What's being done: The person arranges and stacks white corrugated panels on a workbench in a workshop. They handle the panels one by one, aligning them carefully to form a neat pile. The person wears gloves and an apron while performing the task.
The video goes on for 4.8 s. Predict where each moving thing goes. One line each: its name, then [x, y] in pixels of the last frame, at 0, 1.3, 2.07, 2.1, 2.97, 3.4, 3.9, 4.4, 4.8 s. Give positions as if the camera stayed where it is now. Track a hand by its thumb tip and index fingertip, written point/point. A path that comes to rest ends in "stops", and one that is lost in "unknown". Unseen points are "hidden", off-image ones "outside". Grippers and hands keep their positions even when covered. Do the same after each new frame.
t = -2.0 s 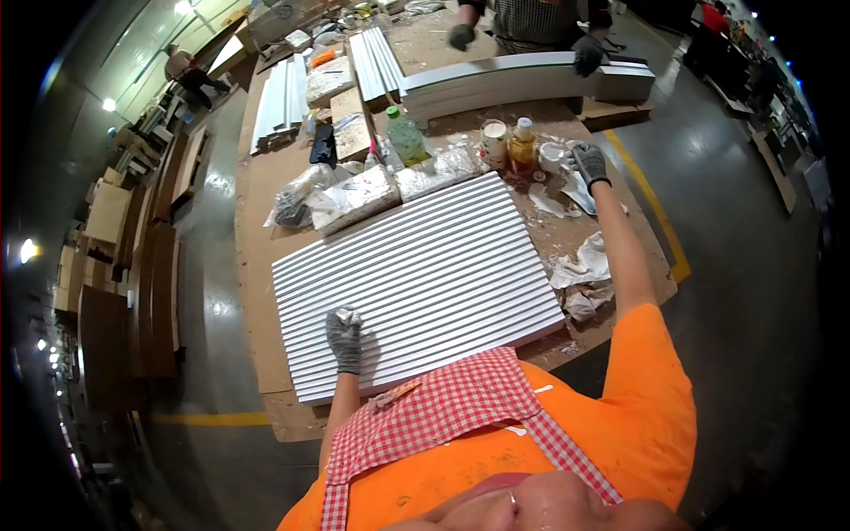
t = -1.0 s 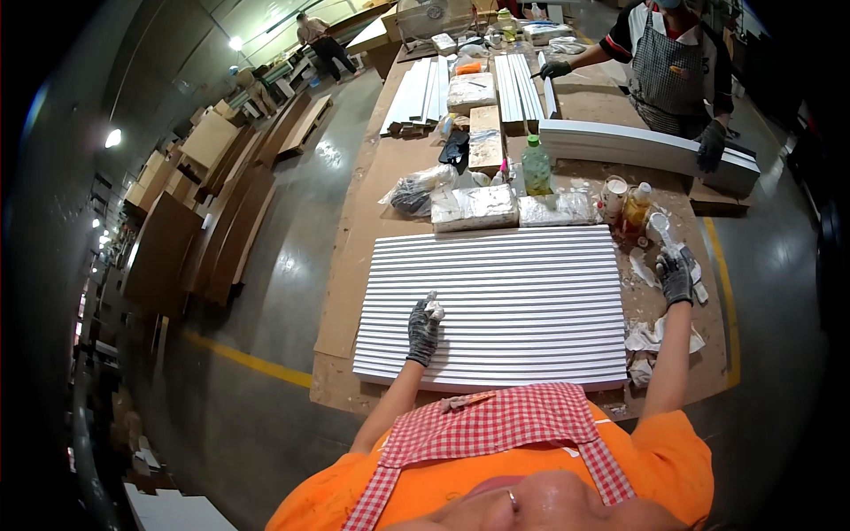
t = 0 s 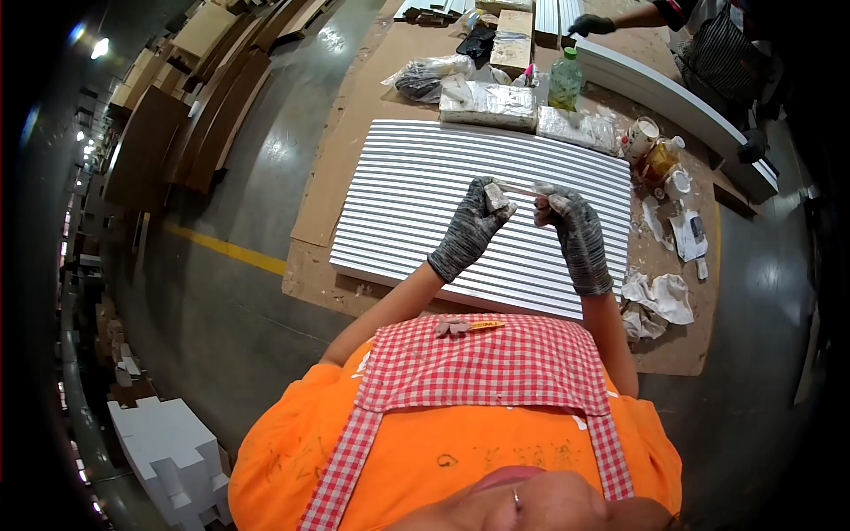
small white folded pad: [495, 196] [493, 211] [504, 208] [503, 207] [486, 228] [482, 234] [486, 224] [484, 231] [480, 240]
thin flat applicator stick: [522, 190] [522, 204] [523, 214] [519, 219] [511, 225] [512, 231] [521, 227] [509, 233] [505, 241]
left hand: [514, 210]/[504, 191] [509, 228]/[507, 198] [511, 228]/[516, 200] [509, 225]/[514, 197] [489, 246]/[491, 237] [487, 249]/[495, 240] [487, 235]/[494, 230] [491, 245]/[495, 234] [490, 254]/[489, 258]
right hand: [558, 197]/[541, 192] [545, 206]/[540, 207] [531, 224]/[530, 220] [525, 233]/[525, 227] [518, 223]/[515, 230] [511, 235]/[513, 232] [516, 245]/[520, 239] [521, 232]/[515, 237] [517, 234]/[516, 242]

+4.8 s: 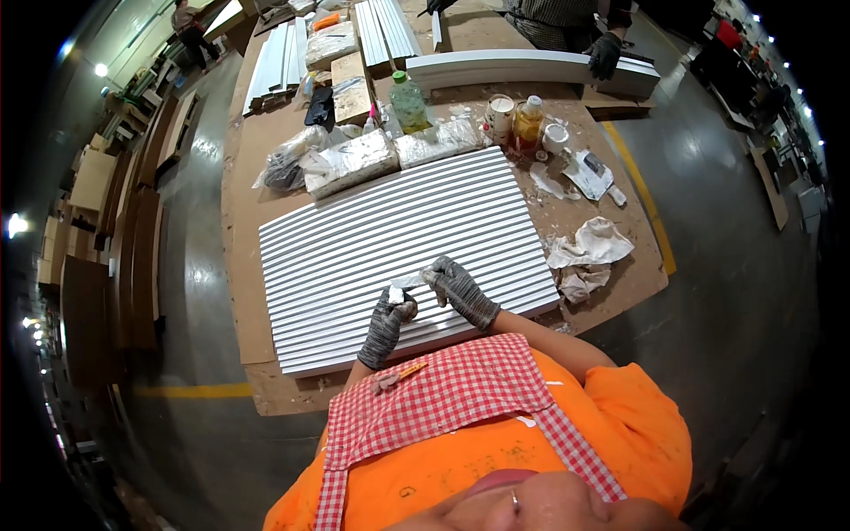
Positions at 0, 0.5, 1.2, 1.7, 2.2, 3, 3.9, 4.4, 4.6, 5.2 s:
small white folded pad: [396, 295] [346, 281] [331, 281] [329, 283] [396, 254] [468, 210] [578, 159] [505, 196] [485, 234] [527, 246]
thin flat applicator stick: [417, 284] [448, 243] [571, 129] hidden hidden hidden hidden hidden hidden hidden
left hand: [410, 303]/[412, 305] [356, 281]/[355, 271] [342, 282]/[337, 272] [338, 281]/[337, 273] [412, 259]/[393, 229] [388, 279]/[357, 253] [324, 318]/[302, 305] [322, 313]/[300, 301] [324, 305]/[302, 291] [288, 351]/[278, 341]
right hand: [423, 273]/[428, 279] [465, 239]/[463, 244] [577, 130]/[576, 125] [560, 133]/[567, 134] [423, 244]/[409, 250] [479, 211]/[471, 215] [584, 160]/[586, 162] [510, 184]/[503, 199] [491, 227]/[488, 240] [523, 253]/[529, 247]

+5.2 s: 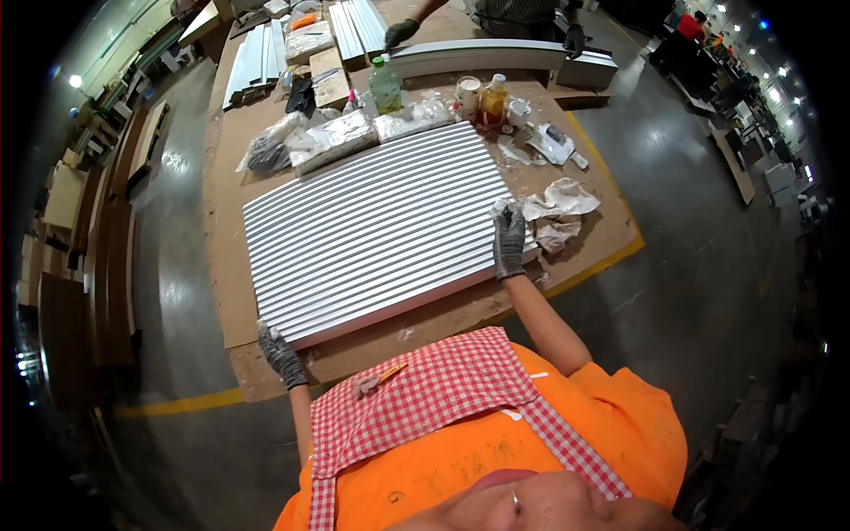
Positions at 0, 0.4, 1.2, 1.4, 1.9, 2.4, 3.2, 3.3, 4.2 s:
left hand: [273, 332]/[262, 323] [273, 319]/[266, 308] [273, 324]/[271, 311] [273, 324]/[273, 312] [270, 325]/[272, 314] [273, 374]/[267, 363] [270, 405]/[269, 399] [269, 406]/[268, 400] [266, 477]/[265, 474]

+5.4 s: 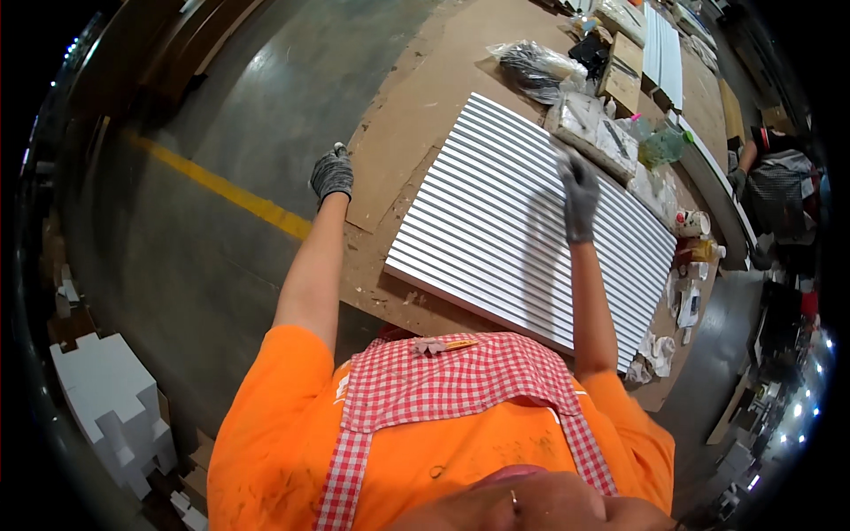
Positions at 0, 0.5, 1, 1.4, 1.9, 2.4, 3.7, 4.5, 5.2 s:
small white folded pad: [562, 157] [481, 95] [476, 85] [467, 105] [479, 107] [607, 187] hidden hidden [673, 250]
left hand: [340, 143]/[337, 156] [349, 145]/[348, 158] [344, 143]/[344, 157] [345, 144]/[347, 159] [343, 142]/[338, 159] [339, 143]/[330, 157] [297, 235]/[273, 230] [217, 268]/[216, 270] [485, 132]/[477, 103]
right hand: [563, 167]/[567, 156] [483, 97]/[480, 94] [476, 89]/[474, 80] [468, 106]/[468, 99] [476, 106]/[481, 103] [608, 185]/[608, 182] [543, 446]/[542, 445] [586, 428]/[579, 428] [676, 245]/[674, 248]

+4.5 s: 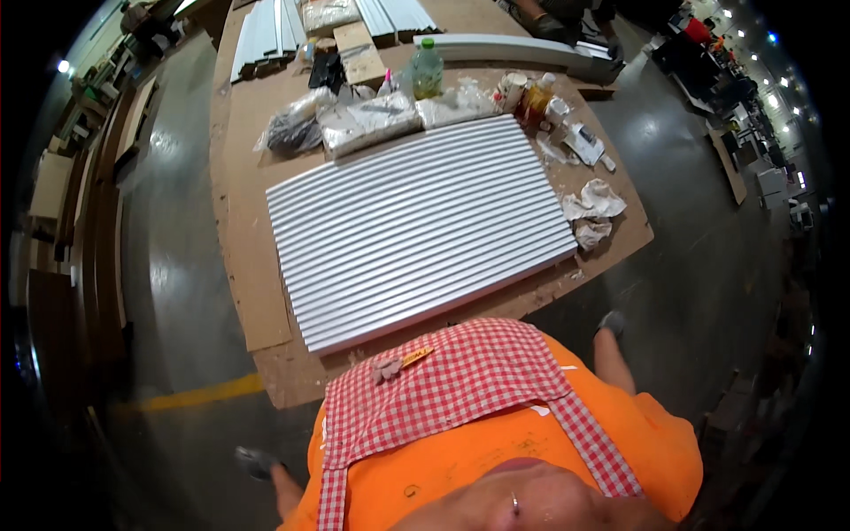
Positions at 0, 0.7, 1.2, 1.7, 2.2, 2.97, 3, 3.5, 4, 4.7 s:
small white folded pad: hidden [523, 125] [530, 124] [528, 128] [488, 144] [521, 131] [528, 130] [487, 141] [488, 144] [463, 148]
left hand: [237, 448]/[238, 450] [299, 208]/[277, 196] [301, 208]/[279, 196] [283, 214]/[261, 204] [232, 297]/[232, 304] stops
right hand: [614, 313]/[610, 319] [520, 119]/[523, 123] [525, 120]/[530, 120] [525, 125]/[531, 127] [488, 140]/[493, 142] [518, 129]/[520, 133] [527, 127]/[528, 132] [483, 139]/[490, 140] [482, 143]/[494, 145] [459, 147]/[465, 147]

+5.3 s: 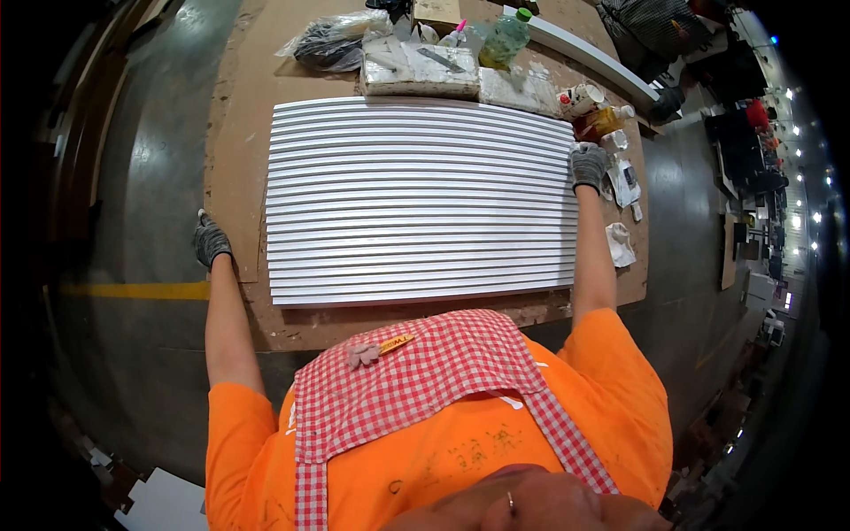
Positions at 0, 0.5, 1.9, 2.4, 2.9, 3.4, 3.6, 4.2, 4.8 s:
small white folded pad: [576, 150] [459, 127] [271, 143] [344, 142] [556, 158] [587, 165] [581, 169] [532, 161] [360, 149]
right hand: [573, 144]/[578, 148] [454, 127]/[463, 131] [276, 145]/[275, 141] [347, 142]/[347, 138] [553, 154]/[559, 154] [587, 159]/[591, 162] [584, 165]/[588, 167] [530, 156]/[536, 161] [359, 151]/[367, 148]

